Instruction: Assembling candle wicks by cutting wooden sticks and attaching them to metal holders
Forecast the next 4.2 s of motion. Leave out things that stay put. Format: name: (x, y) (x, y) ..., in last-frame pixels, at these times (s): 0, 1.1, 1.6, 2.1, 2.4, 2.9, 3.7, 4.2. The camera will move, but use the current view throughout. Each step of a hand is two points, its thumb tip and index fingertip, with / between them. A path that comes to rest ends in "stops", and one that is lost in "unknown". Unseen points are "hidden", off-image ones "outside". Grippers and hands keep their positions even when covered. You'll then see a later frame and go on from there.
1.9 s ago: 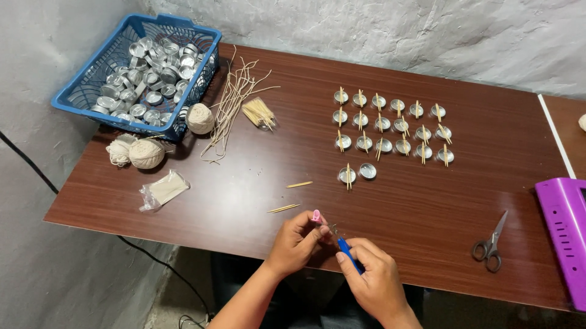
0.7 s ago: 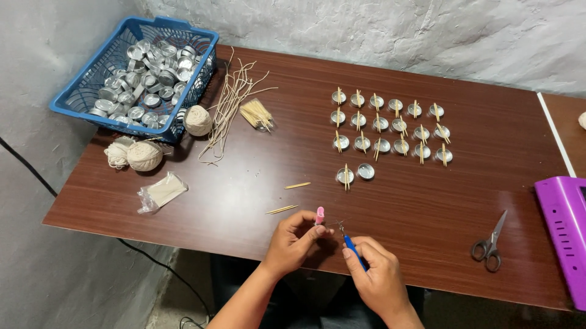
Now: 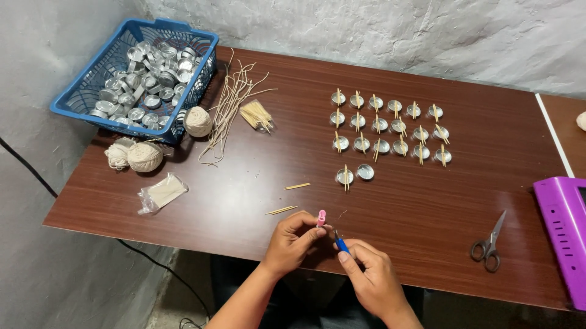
pink hair clip: (321, 218) (320, 214) (332, 229) (327, 222) (315, 210) (300, 211) (322, 235) (323, 234)
blue-handled cutting pliers: (342, 247) (364, 235) (361, 240) (346, 243) (360, 233) (379, 227) (356, 236) (359, 232)
left hand: (324, 229)/(325, 227) (322, 225)/(322, 223) (332, 239)/(331, 235) (328, 235)/(329, 231) (318, 222)/(319, 216) (312, 221)/(307, 216) (335, 251)/(326, 241) (330, 246)/(325, 240)
right hand: (342, 253)/(333, 251) (367, 228)/(354, 243) (369, 233)/(352, 247) (354, 236)/(335, 252) (371, 228)/(348, 246) (385, 234)/(377, 251) (338, 243)/(336, 245) (343, 238)/(341, 241)

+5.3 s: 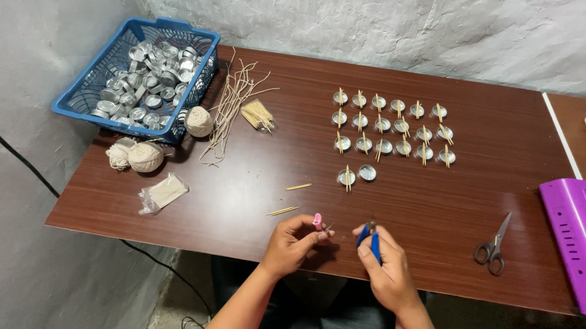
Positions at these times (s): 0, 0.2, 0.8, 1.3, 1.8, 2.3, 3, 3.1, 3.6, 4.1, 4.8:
pink hair clip: (318, 222) (316, 221) (318, 225) (316, 222) (317, 222) (320, 224) (317, 218) (308, 212) (309, 232) (305, 218) (331, 238)
blue-handled cutting pliers: (370, 239) (349, 251) (342, 255) (344, 254) (341, 254) (340, 254) (346, 248) (354, 244) (342, 252) (356, 236) (364, 240)
left hand: (325, 234)/(322, 230) (324, 233)/(321, 227) (325, 234)/(327, 228) (322, 231)/(325, 225) (323, 232)/(326, 226) (325, 233)/(329, 227) (322, 225)/(323, 224) (319, 223)/(316, 220) (328, 243)/(333, 227) (318, 223)/(317, 202) (332, 244)/(337, 241)
right hand: (361, 245)/(357, 255) (346, 261)/(335, 259) (337, 261)/(336, 261) (338, 260)/(335, 260) (337, 260)/(333, 261) (335, 259)/(336, 266) (339, 251)/(353, 265) (348, 248)/(363, 263) (338, 256)/(342, 279) (352, 240)/(353, 262) (347, 246)/(341, 236)

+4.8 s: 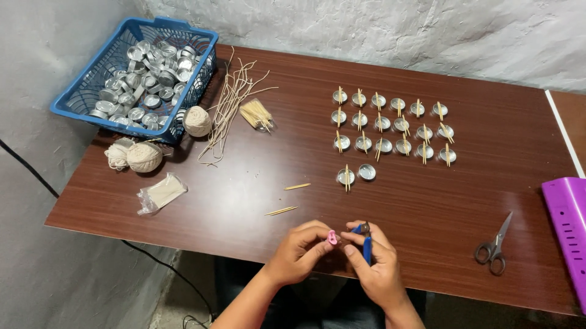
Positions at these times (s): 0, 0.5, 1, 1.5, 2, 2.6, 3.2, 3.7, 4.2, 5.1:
pink hair clip: (331, 238) (333, 242) (332, 241) (328, 239) (319, 239) (314, 227) stops
blue-handled cutting pliers: (364, 239) (356, 242) (354, 238) (359, 235) (369, 234) (373, 236) (345, 256) (343, 257) (339, 255) (344, 249)
left hand: (332, 244)/(337, 241) (337, 251)/(339, 244) (333, 253)/(339, 239) (333, 252)/(334, 242) (332, 254)/(322, 244) (326, 235)/(324, 236) (326, 237)/(327, 223) (325, 237)/(326, 223) (324, 235)/(325, 222) (317, 228)/(319, 230)
right hand: (348, 245)/(341, 236) (337, 247)/(333, 240) (337, 245)/(334, 246) (342, 242)/(339, 246) (351, 239)/(349, 243) (362, 244)/(362, 253) (337, 265)/(341, 256) (336, 265)/(339, 259) (334, 261)/(340, 271) (343, 250)/(350, 263)

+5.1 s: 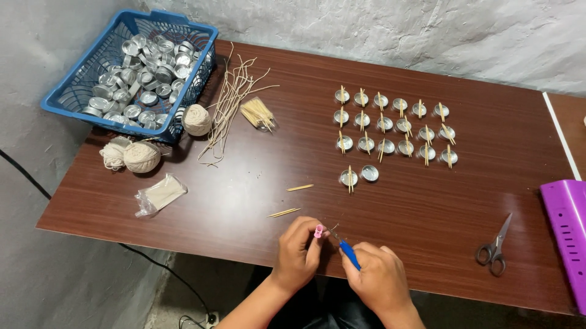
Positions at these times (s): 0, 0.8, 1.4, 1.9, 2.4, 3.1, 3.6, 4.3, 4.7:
pink hair clip: (319, 231) (303, 218) (250, 231) (240, 203) (242, 206) (242, 209) (332, 260) (390, 215) (391, 220)
blue-handled cutting pliers: (348, 251) (354, 247) (418, 220) (418, 216) (424, 218) stops
left hand: (322, 230)/(323, 232) (312, 227)/(316, 219) (256, 236)/(269, 218) (252, 205)/(253, 201) (256, 207)/(255, 204) (253, 208)/(253, 202) (335, 265)/(351, 243) (280, 212)/(285, 216) (270, 217)/(276, 220)
right hand: (346, 252)/(352, 264) (348, 251)/(344, 267) (403, 225)/(419, 229) (405, 223)/(423, 221) (342, 281)/(336, 261) (337, 249)/(342, 216) (333, 270)/(326, 266) (397, 226)/(398, 221) (393, 227)/(398, 220)

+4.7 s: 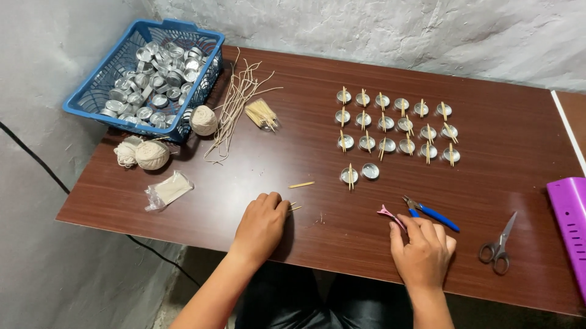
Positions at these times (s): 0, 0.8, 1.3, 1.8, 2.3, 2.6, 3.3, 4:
left hand: (272, 214)/(279, 216) (280, 214)/(285, 193) (267, 207)/(270, 205) (283, 208)/(282, 201) (218, 153)/(216, 156) (213, 108)/(207, 115) outside (228, 207)/(233, 215)
right hand: (394, 225)/(399, 218) (399, 223)/(403, 218) (400, 224)/(404, 219) (399, 223)/(404, 218) (397, 224)/(402, 217) (396, 224)/(400, 218) (401, 224)/(404, 219) (363, 263)/(348, 268)

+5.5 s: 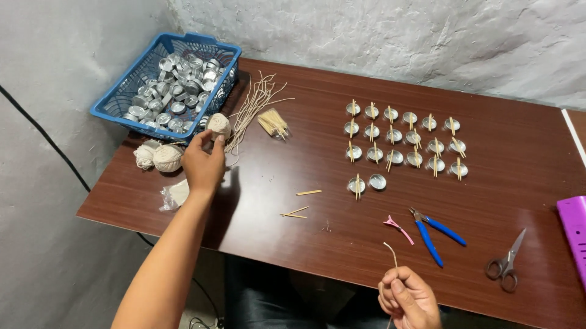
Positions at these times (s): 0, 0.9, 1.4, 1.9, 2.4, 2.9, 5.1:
dark-handled scissors: (507, 263) (507, 263) (507, 263) (507, 263) (516, 254) (522, 270) (358, 270)
length of cream wick string: (397, 274) (387, 292) (373, 293) (344, 275) (331, 264) (341, 251) (342, 248)
left hand: (219, 139)/(212, 132) (347, 314)/outside (343, 324)/(332, 327) (336, 284)/(340, 296) (326, 271)/(327, 282) (335, 255)/(335, 263) (338, 251)/(339, 255)
right hand: (395, 281)/(383, 282) (433, 256)/(425, 258) (425, 252)/(415, 255) (446, 240)/(441, 237) (490, 254)/(505, 249) (527, 295)/(533, 276) (358, 298)/(352, 289)

